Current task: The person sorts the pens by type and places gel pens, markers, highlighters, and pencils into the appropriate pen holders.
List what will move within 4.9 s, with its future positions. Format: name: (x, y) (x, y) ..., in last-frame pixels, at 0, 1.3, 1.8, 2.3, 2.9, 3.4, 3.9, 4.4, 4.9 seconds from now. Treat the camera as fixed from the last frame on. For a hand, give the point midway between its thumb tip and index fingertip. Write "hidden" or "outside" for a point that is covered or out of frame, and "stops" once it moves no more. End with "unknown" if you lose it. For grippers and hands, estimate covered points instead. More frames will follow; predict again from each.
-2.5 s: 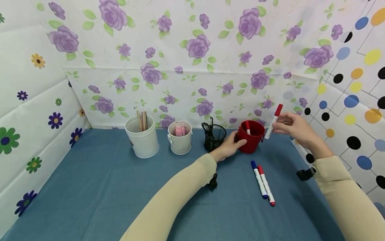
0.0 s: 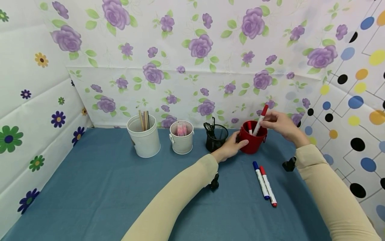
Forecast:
white marker with red cap: (260, 120) (248, 129) stops
white marker with blue cap: (261, 180) (261, 180) (261, 180) (261, 180) (257, 182) (252, 183) (259, 169) (272, 149) (281, 134)
right hand: (257, 121) (266, 134) (262, 152) (257, 168) (250, 179) (245, 180) (253, 166) (267, 148) (275, 135)

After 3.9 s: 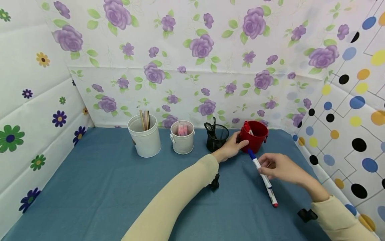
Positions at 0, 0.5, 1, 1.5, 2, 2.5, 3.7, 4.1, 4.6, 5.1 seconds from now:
white marker with blue cap: (260, 169) (273, 149) (282, 134) (279, 118) (271, 114) (263, 118) (255, 130) stops
right hand: (254, 167) (268, 148) (276, 135) (274, 119) (266, 114) (258, 118) (258, 120) (265, 123) (271, 139) (267, 165)

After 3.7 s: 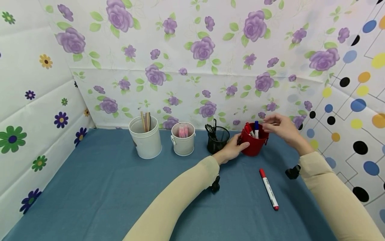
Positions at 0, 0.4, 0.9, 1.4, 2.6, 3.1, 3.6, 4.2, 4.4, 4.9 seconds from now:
white marker with red cap: (269, 189) (269, 189) (269, 189) (269, 189) (266, 190) (264, 189) (271, 165) (276, 141) (277, 132) (272, 117)
right hand: (259, 122) (266, 125) (272, 141) (267, 167) (258, 186) (255, 185) (265, 162) (272, 140) (272, 131) (268, 116)

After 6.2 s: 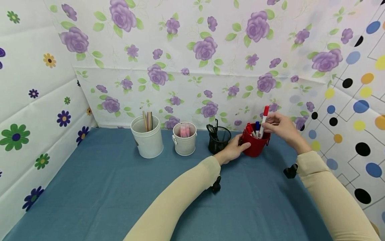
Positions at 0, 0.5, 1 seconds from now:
white marker with red cap: (263, 122) (259, 129) (256, 132)

